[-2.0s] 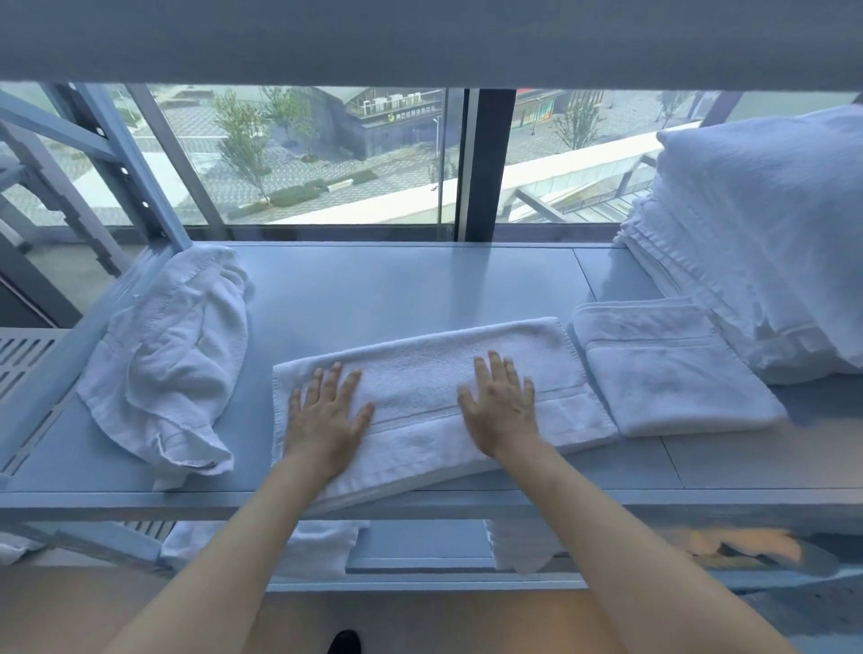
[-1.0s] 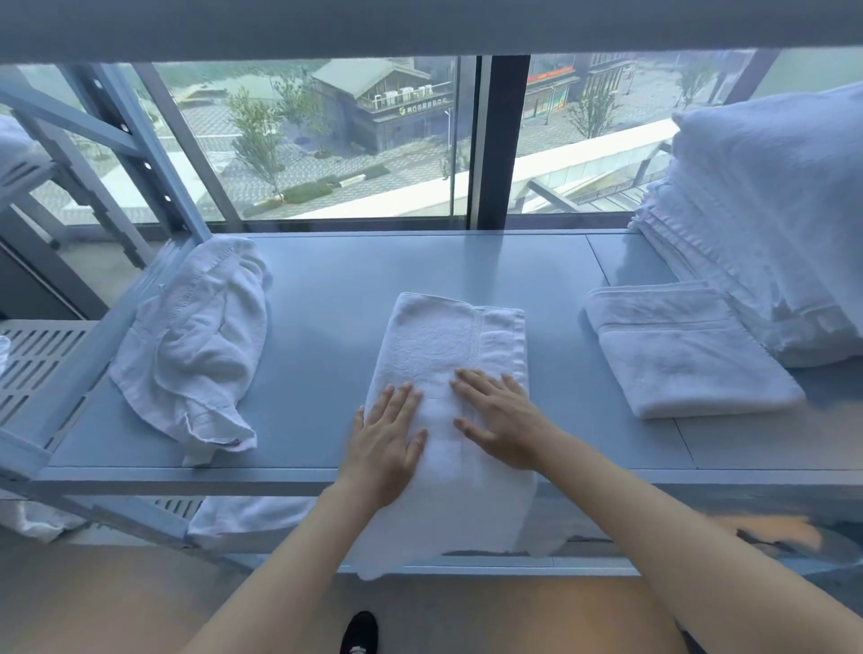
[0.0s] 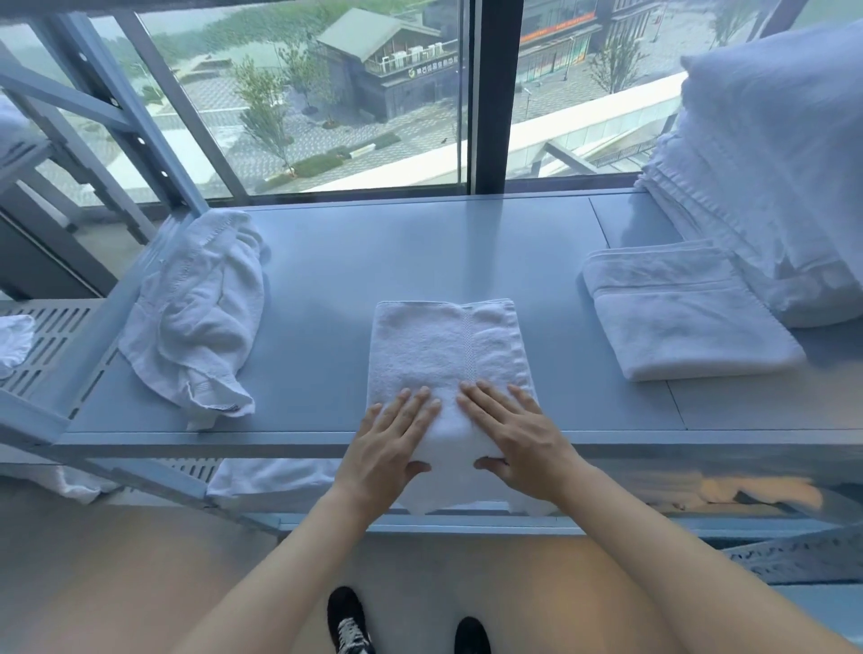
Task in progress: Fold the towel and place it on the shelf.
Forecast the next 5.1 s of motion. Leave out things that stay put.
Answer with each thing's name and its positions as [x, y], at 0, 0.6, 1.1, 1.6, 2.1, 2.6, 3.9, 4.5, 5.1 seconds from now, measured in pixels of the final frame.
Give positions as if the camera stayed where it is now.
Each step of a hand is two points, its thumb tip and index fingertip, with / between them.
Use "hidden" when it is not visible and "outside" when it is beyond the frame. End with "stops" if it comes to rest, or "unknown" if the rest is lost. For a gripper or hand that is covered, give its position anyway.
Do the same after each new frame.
white hand towel: [450, 405] [412, 477] outside [420, 637] [451, 449] [412, 370] [411, 356] [406, 354] [403, 357]
left hand: [424, 471]/[430, 404] [360, 543]/[378, 520] outside [349, 608]/[366, 577] [390, 408]/[403, 373] [326, 338]/[350, 315] [332, 396]/[376, 380] [342, 405]/[373, 383] [372, 376]/[388, 345]
right hand: [479, 458]/[464, 392] [483, 526]/[468, 499] outside [491, 600]/[477, 578] [492, 389]/[487, 374] [454, 314]/[448, 287] [457, 445]/[441, 387] [451, 421]/[441, 377] [400, 377]/[416, 337]

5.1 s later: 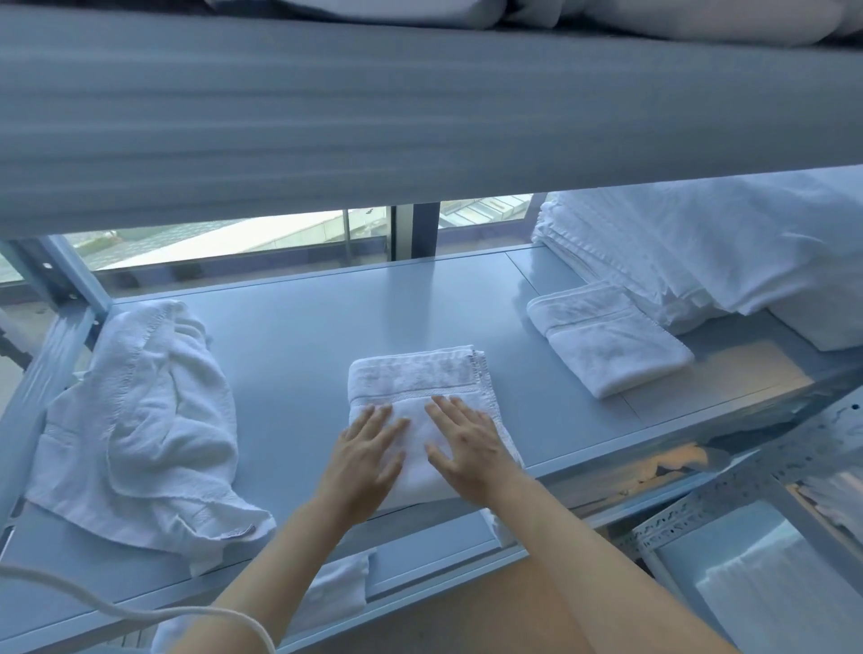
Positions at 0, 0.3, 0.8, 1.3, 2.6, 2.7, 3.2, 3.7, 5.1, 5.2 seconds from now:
white hand towel: [425, 423] [429, 412] [490, 377] [481, 392] [402, 430] [415, 408] [542, 353] [543, 371] [602, 334] [602, 334]
folded white hand towel: [608, 338] [608, 338] [612, 336] [591, 350] [556, 371] [556, 371] [556, 371] hidden hidden hidden
left hand: [400, 449]/[404, 414] [415, 447]/[414, 408] [490, 405]/[476, 376] [477, 422]/[468, 390] [367, 443]/[344, 406] [387, 421]/[365, 384] [523, 352]/[509, 320] [529, 383]/[501, 357] [441, 350]/[418, 330] [385, 361]/[363, 341]
right hand: [429, 443]/[429, 401] [447, 418]/[449, 379] [571, 344]/[568, 319] [559, 370]/[553, 345] [436, 396]/[450, 356] [457, 377]/[470, 336] [585, 327]/[596, 293] [548, 368]/[535, 339] [480, 337]/[470, 313] [433, 349]/[424, 324]

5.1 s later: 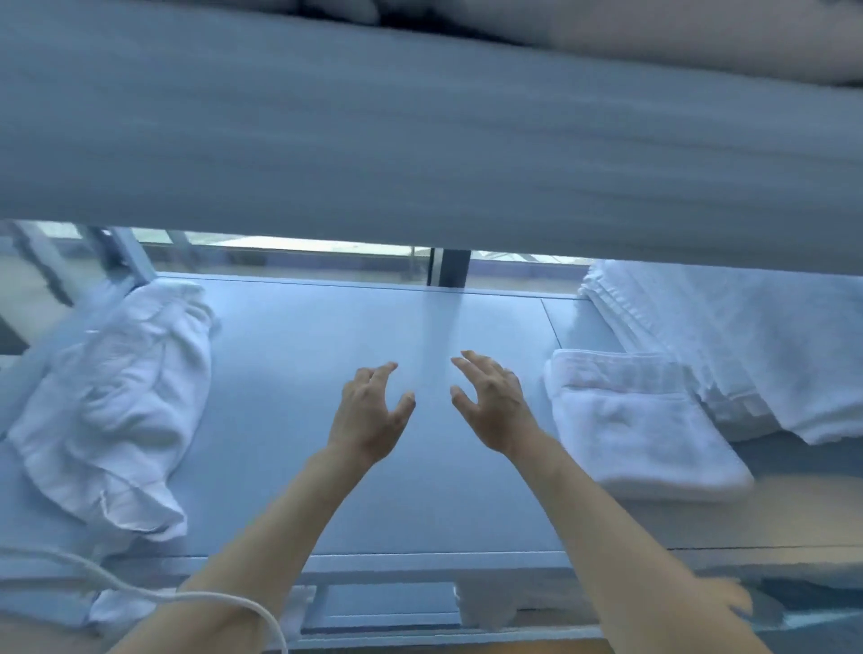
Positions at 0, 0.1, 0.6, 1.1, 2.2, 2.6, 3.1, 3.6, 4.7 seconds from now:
white hand towel with label: [121, 405] [121, 405] [159, 401] [222, 435] [404, 438] [385, 480] [361, 484] [367, 489] [377, 520]
left hand: [407, 391]/[393, 363] [342, 389]/[329, 362] [132, 479]/[125, 438] [166, 553]/[185, 497] [348, 522]/[329, 449] [295, 502]/[321, 438] [268, 539]/[277, 519] [256, 505]/[249, 526] [328, 509]/[317, 461]
right hand: [456, 386]/[456, 357] [399, 388]/[400, 358] [148, 431]/[155, 391] [137, 429]/[140, 387] [396, 408]/[409, 404] [359, 447]/[362, 420] [376, 416]/[382, 389] [376, 415]/[393, 383] [369, 486]/[386, 439]

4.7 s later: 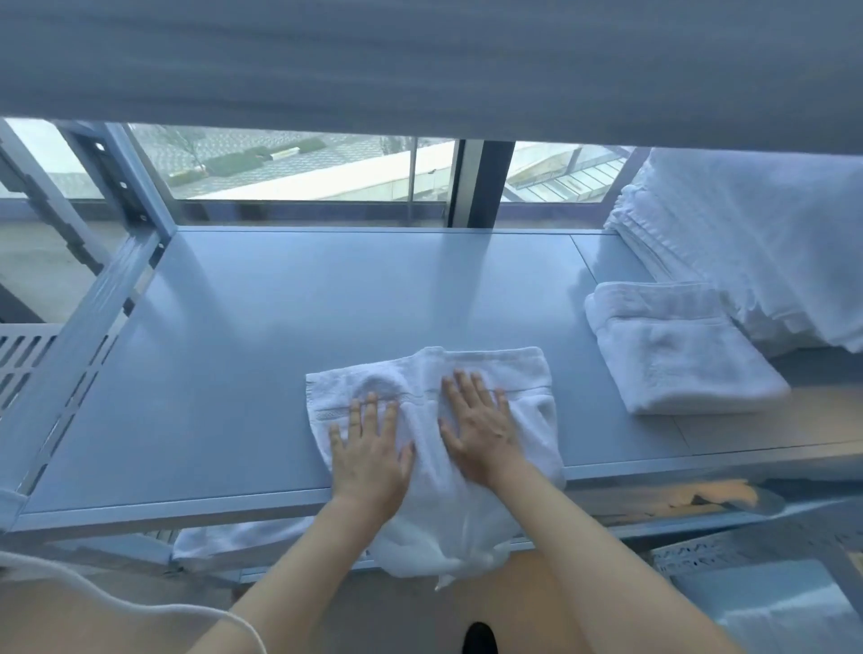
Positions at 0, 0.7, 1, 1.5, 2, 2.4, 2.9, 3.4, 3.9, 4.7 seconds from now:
white hand towel with label: [434, 452] [430, 479] [434, 464] [434, 459] [442, 429] [450, 433] [454, 433] [444, 408] [445, 403] [451, 410]
left hand: [410, 441]/[390, 400] [375, 469]/[368, 424] [377, 440]/[367, 399] [378, 434]/[366, 393] [381, 383]/[369, 351] [381, 375]/[369, 344] [385, 472]/[368, 430] [380, 369]/[366, 339] [429, 408]/[414, 373] [426, 443]/[409, 399]
right hand: [442, 419]/[451, 376] [492, 431]/[500, 392] [482, 389]/[483, 353] [492, 407]/[497, 364] [491, 334]/[499, 304] [503, 436]/[504, 391] [507, 435]/[507, 389] [488, 358]/[491, 323] [487, 343]/[490, 311] [543, 428]/[544, 388]

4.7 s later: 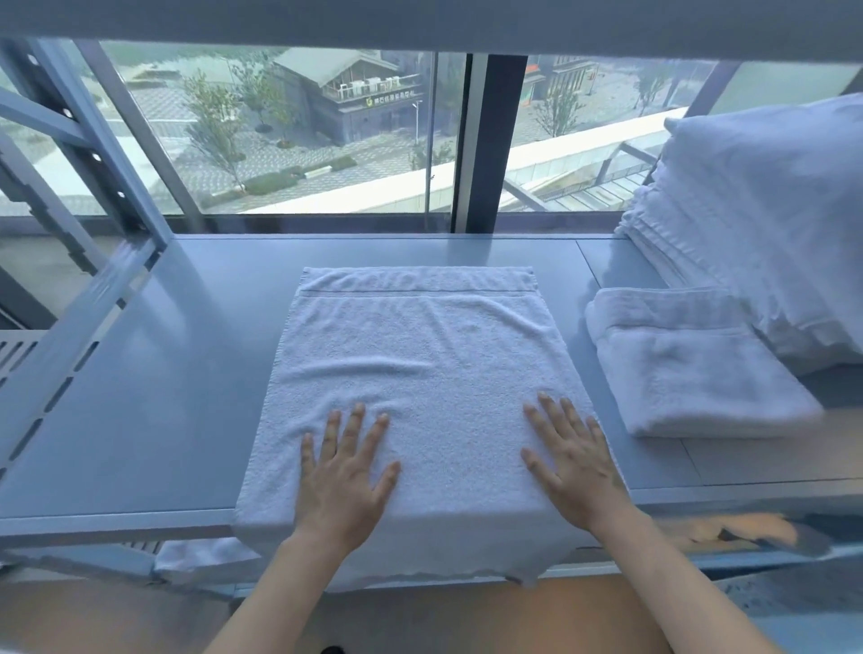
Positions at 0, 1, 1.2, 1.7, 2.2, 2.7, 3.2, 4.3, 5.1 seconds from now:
white hand towel with label: [425, 425] [425, 409] [420, 409] [429, 406] [425, 420] [426, 430] [377, 532] outside [407, 545]
left hand: [393, 461]/[379, 412] [392, 405]/[381, 366] [432, 449]/[426, 403] [450, 484]/[435, 428] [339, 514]/[334, 457] [332, 520]/[335, 478] [167, 645]/[194, 628] outside [163, 517]/[197, 490]
right hand: [528, 448]/[531, 403] [514, 395]/[518, 358] [514, 395]/[518, 357] [445, 463]/[434, 419] [535, 515]/[530, 445] [543, 510]/[536, 459] [608, 604]/[558, 575] outside [607, 462]/[574, 450]

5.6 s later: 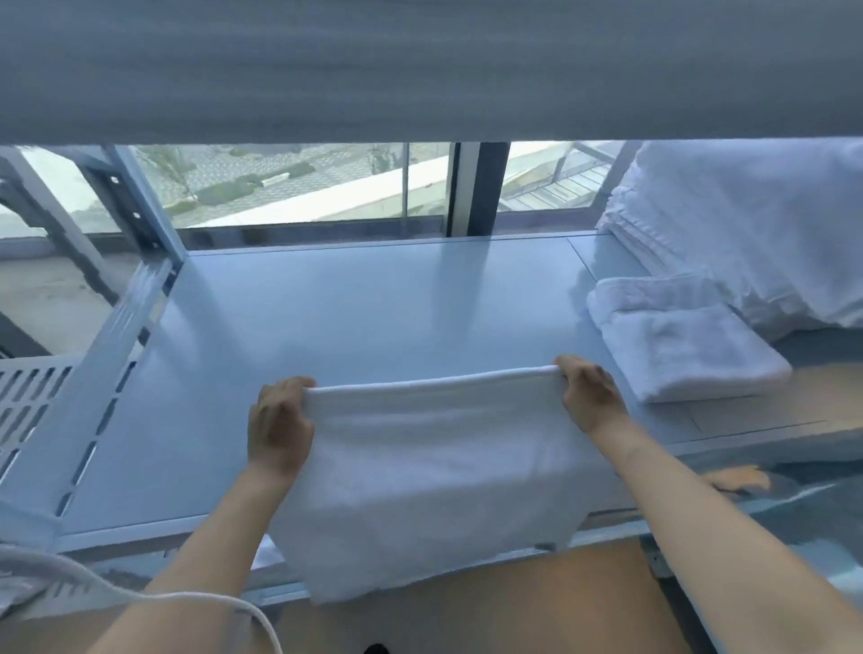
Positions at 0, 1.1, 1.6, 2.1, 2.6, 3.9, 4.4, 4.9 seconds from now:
white hand towel with label: [438, 472] [445, 463] [434, 421] [433, 419] [444, 414] [445, 386] [453, 389] [446, 361]
left hand: [285, 426]/[306, 393] [446, 457]/[430, 413] [428, 371]/[416, 341] [443, 455]/[428, 415] [442, 447]/[426, 406] [433, 456]/[431, 418] [438, 455]/[432, 414] [440, 412]/[438, 385]
right hand: [581, 388]/[562, 380] [505, 460]/[498, 417] [475, 375]/[473, 342] [473, 363]/[469, 332] [503, 443]/[496, 403] [496, 357]/[494, 330] [492, 437]/[486, 394] [480, 406]/[472, 368]

